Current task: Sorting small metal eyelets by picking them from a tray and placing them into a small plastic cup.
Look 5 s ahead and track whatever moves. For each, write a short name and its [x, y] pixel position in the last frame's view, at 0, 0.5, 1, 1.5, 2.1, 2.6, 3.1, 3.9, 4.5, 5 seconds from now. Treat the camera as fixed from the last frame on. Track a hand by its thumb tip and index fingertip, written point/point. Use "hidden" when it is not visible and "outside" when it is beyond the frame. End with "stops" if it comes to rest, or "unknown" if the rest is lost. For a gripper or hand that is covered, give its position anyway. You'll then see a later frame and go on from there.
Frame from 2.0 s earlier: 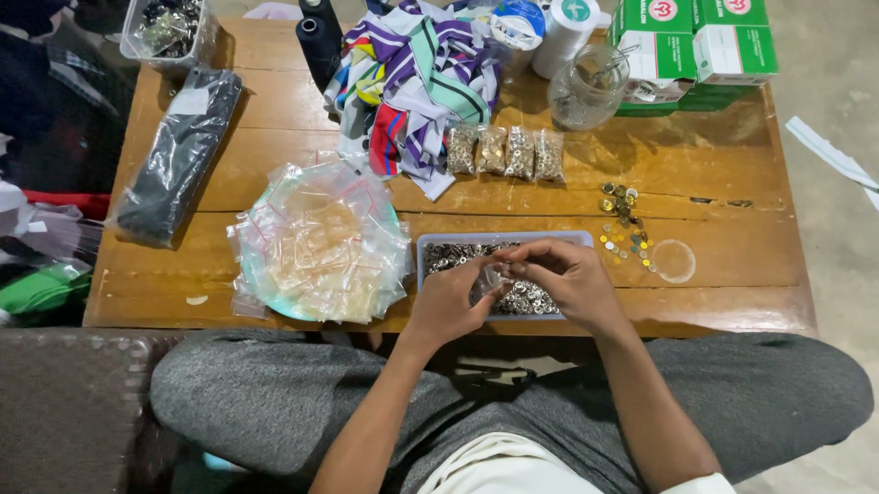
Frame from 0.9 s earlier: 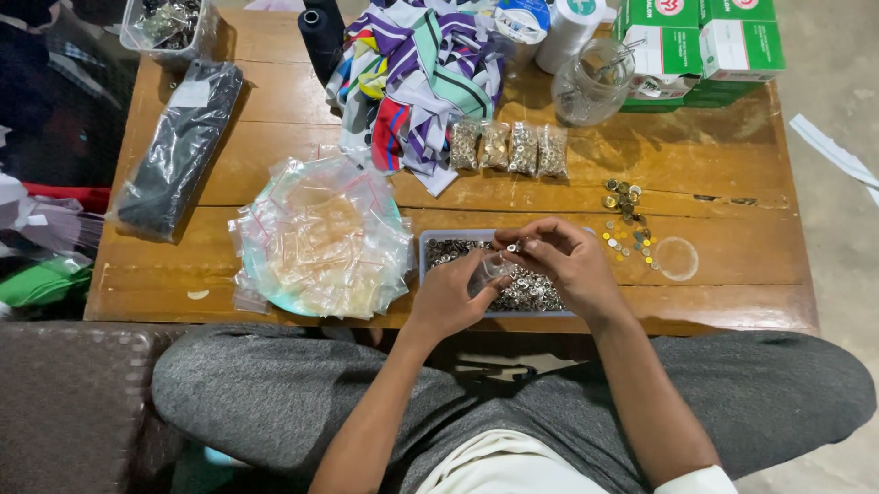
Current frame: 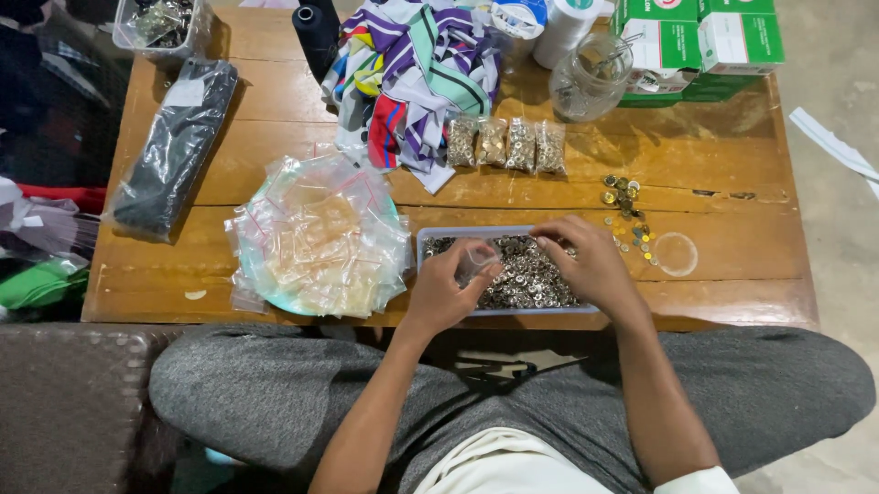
small clear plastic bag: [477, 261] [442, 242] [414, 237] [406, 237] [407, 238] [430, 245] [434, 245] [454, 242] stops
left hand: [502, 270]/[493, 253] [466, 242]/[453, 225] [441, 238]/[421, 219] [434, 233]/[415, 215] [434, 235]/[416, 216] [451, 241]/[438, 226] [453, 243]/[441, 228] [476, 236]/[469, 221] [475, 235]/[467, 217] [476, 241]/[466, 227]
right hand: [538, 242]/[534, 231] [503, 265]/[492, 253] [481, 287]/[471, 275] [501, 275]/[490, 260] [471, 293]/[464, 285] [469, 300]/[465, 293] [450, 312]/[465, 303] [523, 268]/[505, 250] [542, 252]/[520, 238] [545, 269]/[524, 250]

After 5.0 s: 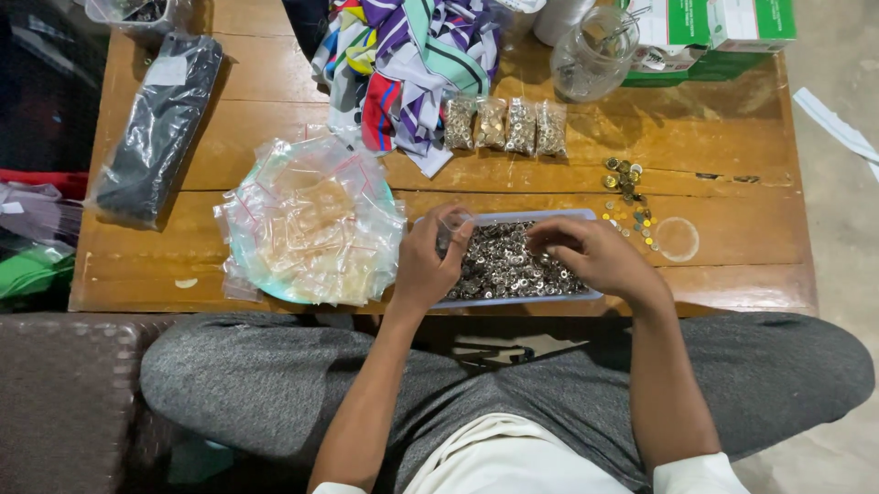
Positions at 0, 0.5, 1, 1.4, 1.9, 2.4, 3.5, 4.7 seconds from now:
small clear plastic bag: [453, 229] [445, 227] [450, 231] [450, 231] [452, 233] [454, 231] [472, 245] [432, 224]
left hand: [474, 226]/[464, 212] [461, 223]/[456, 207] [462, 227]/[458, 208] [465, 226]/[460, 209] [466, 228]/[462, 211] [470, 227]/[466, 211] [483, 255]/[484, 230] [450, 215]/[441, 200]
right hand: [546, 255]/[524, 236] [541, 248]/[527, 239] [512, 278]/[502, 262] [527, 259]/[515, 250] [501, 283]/[495, 277] [512, 269]/[513, 259] [512, 237]/[498, 223] [433, 311]/[465, 307]

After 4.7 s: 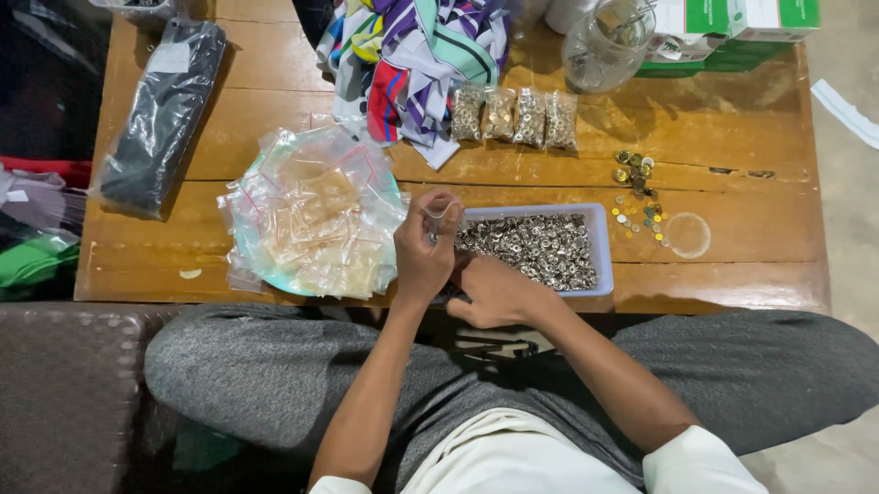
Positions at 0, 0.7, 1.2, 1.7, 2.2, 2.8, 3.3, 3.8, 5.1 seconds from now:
right hand: [438, 304]/[471, 301] [443, 303]/[470, 288] [491, 237]/[498, 247] [529, 211]/[526, 223] [540, 229]/[529, 224] [553, 237]/[533, 224] [536, 247]/[532, 238] [554, 236]/[550, 226] [552, 229]/[543, 217]

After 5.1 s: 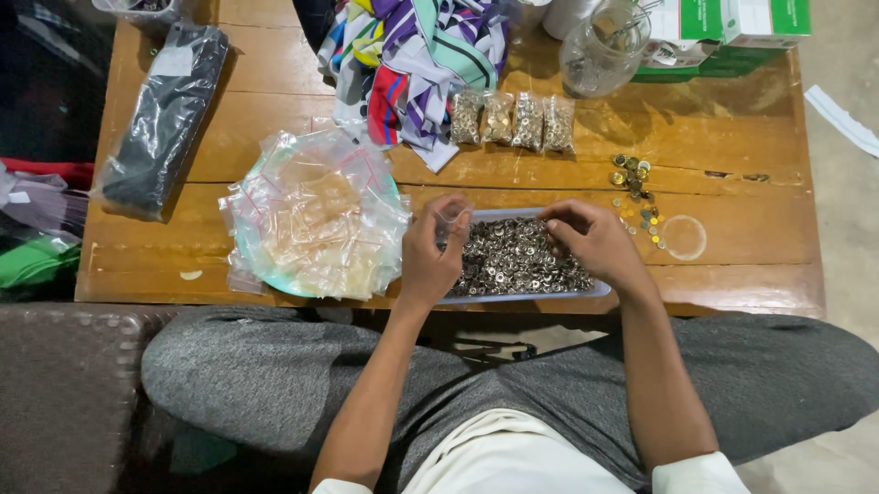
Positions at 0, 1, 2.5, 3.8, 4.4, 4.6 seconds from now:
small clear plastic bag: [449, 224] [449, 222] [509, 254] [488, 245] stops
left hand: [466, 215]/[464, 200] [467, 214]/[463, 198] [509, 266]/[519, 236] [504, 242]/[507, 228] stops
right hand: [551, 231]/[541, 220] [508, 233]/[509, 225] [540, 250]/[516, 228] [548, 243]/[542, 228] [559, 239]/[548, 227] [556, 239]/[551, 225]

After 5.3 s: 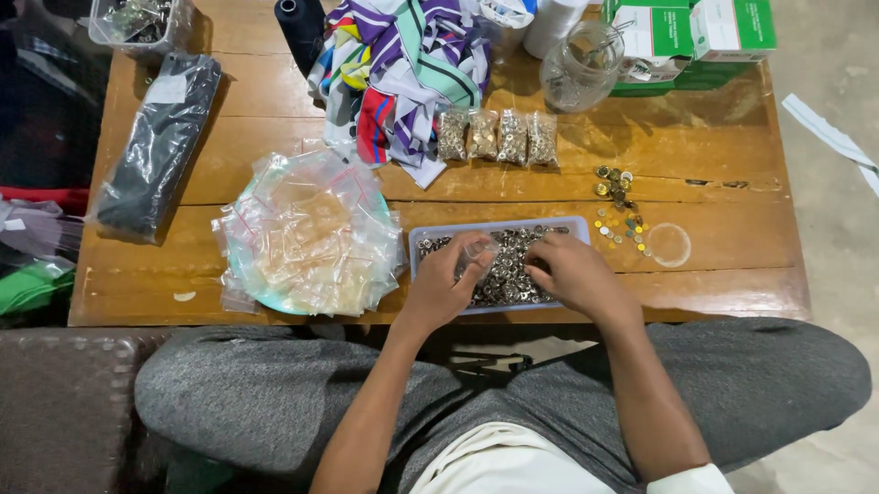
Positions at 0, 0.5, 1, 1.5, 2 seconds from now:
small clear plastic bag: [477, 257] [479, 258] [487, 272] [473, 259] [473, 250]
left hand: [493, 260]/[490, 242] [495, 264]/[495, 245] [494, 280]/[499, 253] [492, 260]/[488, 242] [498, 270]/[479, 229]
right hand: [527, 274]/[528, 262] [533, 259]/[546, 263] [505, 265]/[500, 259] [526, 260]/[529, 233] [536, 253]/[532, 242]

